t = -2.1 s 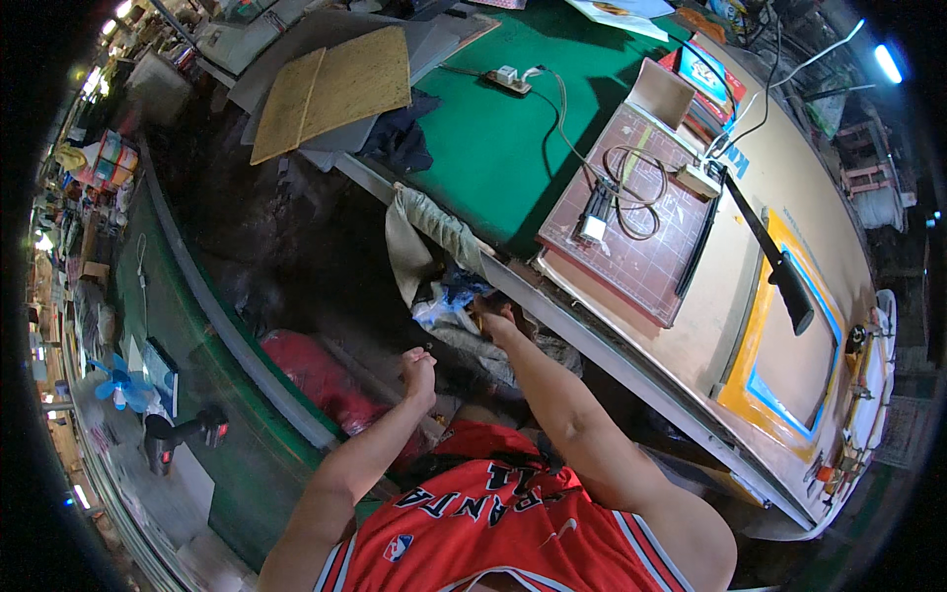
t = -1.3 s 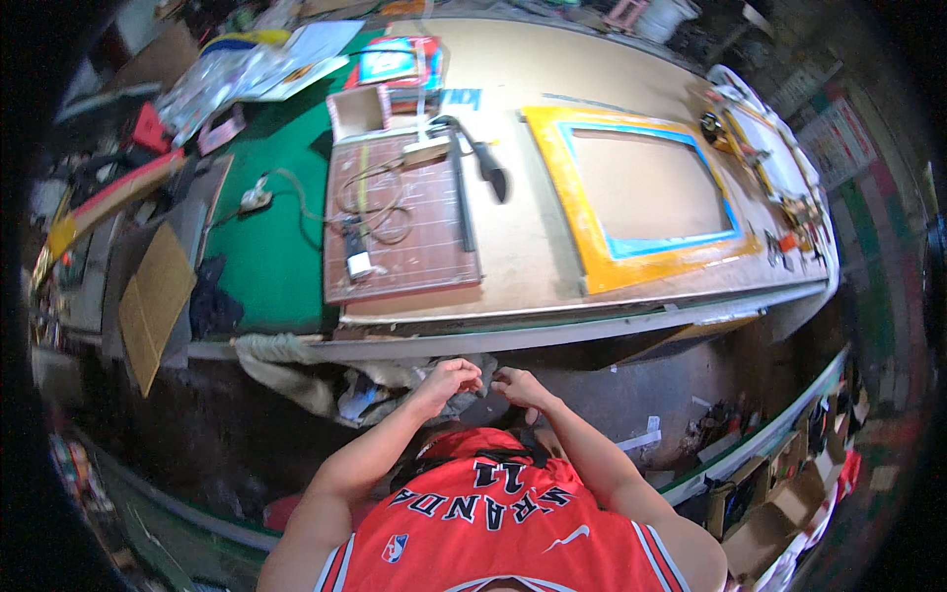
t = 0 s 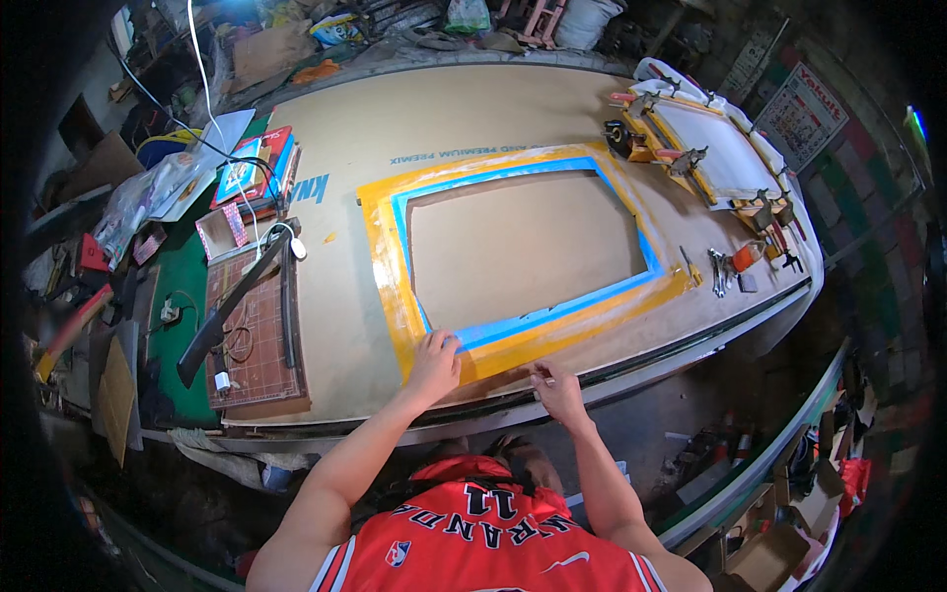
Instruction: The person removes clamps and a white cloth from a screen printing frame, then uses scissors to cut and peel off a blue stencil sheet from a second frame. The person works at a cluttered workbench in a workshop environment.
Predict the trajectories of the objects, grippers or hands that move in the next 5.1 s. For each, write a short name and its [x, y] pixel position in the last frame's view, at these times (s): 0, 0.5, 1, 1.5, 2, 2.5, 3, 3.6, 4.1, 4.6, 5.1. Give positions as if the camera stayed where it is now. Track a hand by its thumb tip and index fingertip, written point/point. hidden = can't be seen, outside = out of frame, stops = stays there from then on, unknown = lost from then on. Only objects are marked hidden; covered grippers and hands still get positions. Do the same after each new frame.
yellow-handled scissors: [690, 268] [690, 268] [690, 268] [693, 274] [623, 277] [565, 299] [564, 300] [508, 294] [512, 295] [506, 286] [493, 297]
left hand: [456, 357]/[456, 344] [467, 342]/[465, 340] [520, 333]/[517, 318] [477, 344]/[466, 341] [481, 347]/[462, 347] [490, 348]/[475, 354] [498, 341]/[486, 350] [508, 344]/[501, 339] [513, 354]/[511, 345] stops
right hand: [534, 378]/[538, 361] [592, 341]/[592, 327] [691, 279]/[690, 266] [692, 287]/[695, 290] [629, 292]/[627, 286] [571, 320]/[570, 312] [562, 313]/[558, 303] [519, 304]/[506, 298] [521, 295]/[515, 299] [516, 286]/[512, 294] [503, 292]/[503, 299]

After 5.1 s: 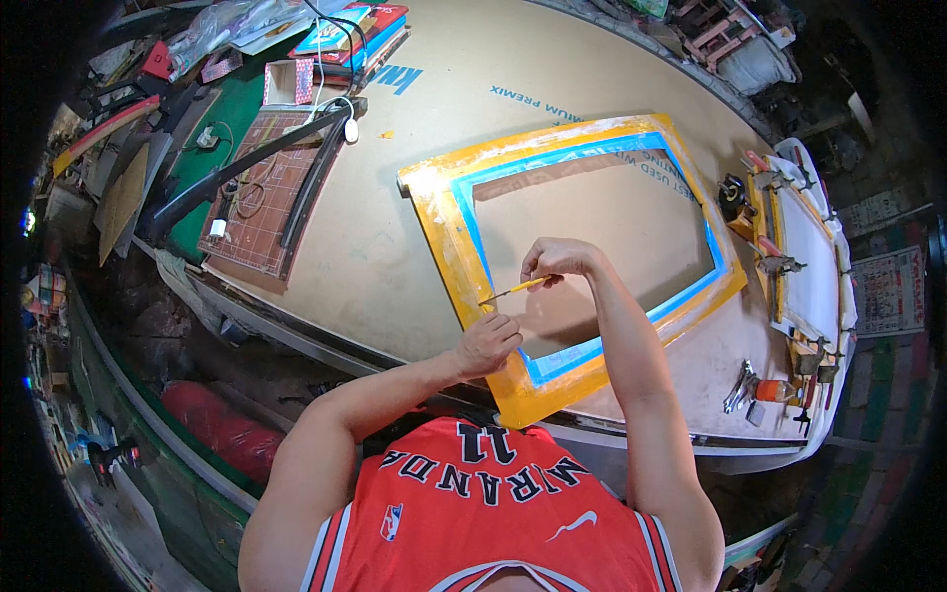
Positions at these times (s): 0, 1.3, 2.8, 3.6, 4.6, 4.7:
yellow screen printing frame with blue stencil edges: [582, 252] [584, 254] [587, 214] stops
yellow-handled scissors: [519, 287] [553, 302] [598, 359] [540, 371] [573, 347] [569, 345]
left hand: [507, 353]/[516, 341] [474, 293]/[475, 291] [560, 337]/[545, 327] [511, 364]/[512, 364] [544, 339]/[547, 334] [546, 338]/[546, 336]
right hand: [534, 284]/[530, 289] [546, 310]/[546, 291] [584, 365]/[591, 352] [548, 384]/[552, 361] [568, 365]/[568, 373] [565, 364]/[566, 370]

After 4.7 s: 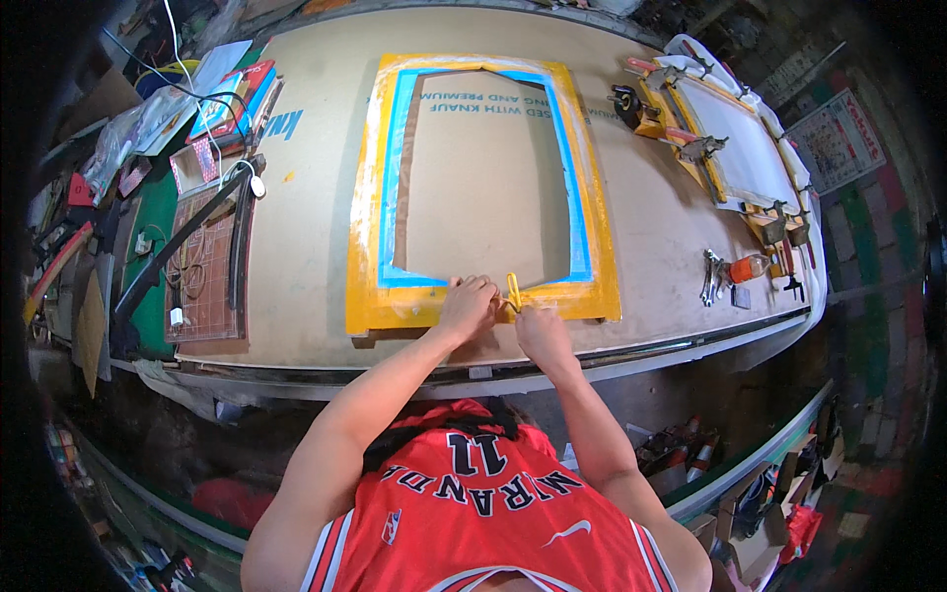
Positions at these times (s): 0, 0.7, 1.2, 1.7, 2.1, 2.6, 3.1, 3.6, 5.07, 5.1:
yellow screen printing frame with blue stencil edges: [484, 178] [487, 179] [485, 179] [485, 181] [474, 180] [471, 189] [474, 188] [478, 189] [441, 224] [441, 224]
yellow-handled scissors: [515, 297] [514, 298] [510, 310] [567, 270] [583, 277] stops
left hand: [494, 301]/[493, 299] [496, 302]/[493, 303] [496, 303]/[493, 304] [488, 299]/[495, 295] [494, 301]/[498, 294] [492, 299]/[488, 294] [486, 306]/[490, 295] [486, 312]/[490, 304] [332, 424]/[307, 407] [324, 433]/[299, 418]
right hand: [520, 318]/[525, 324] [515, 321]/[518, 331] [514, 340]/[516, 342] [565, 283]/[576, 278] [521, 295]/[516, 281] [502, 300]/[507, 292] [504, 299]/[507, 293] [507, 305]/[511, 299] [361, 389]/[344, 376] [350, 398]/[333, 385]

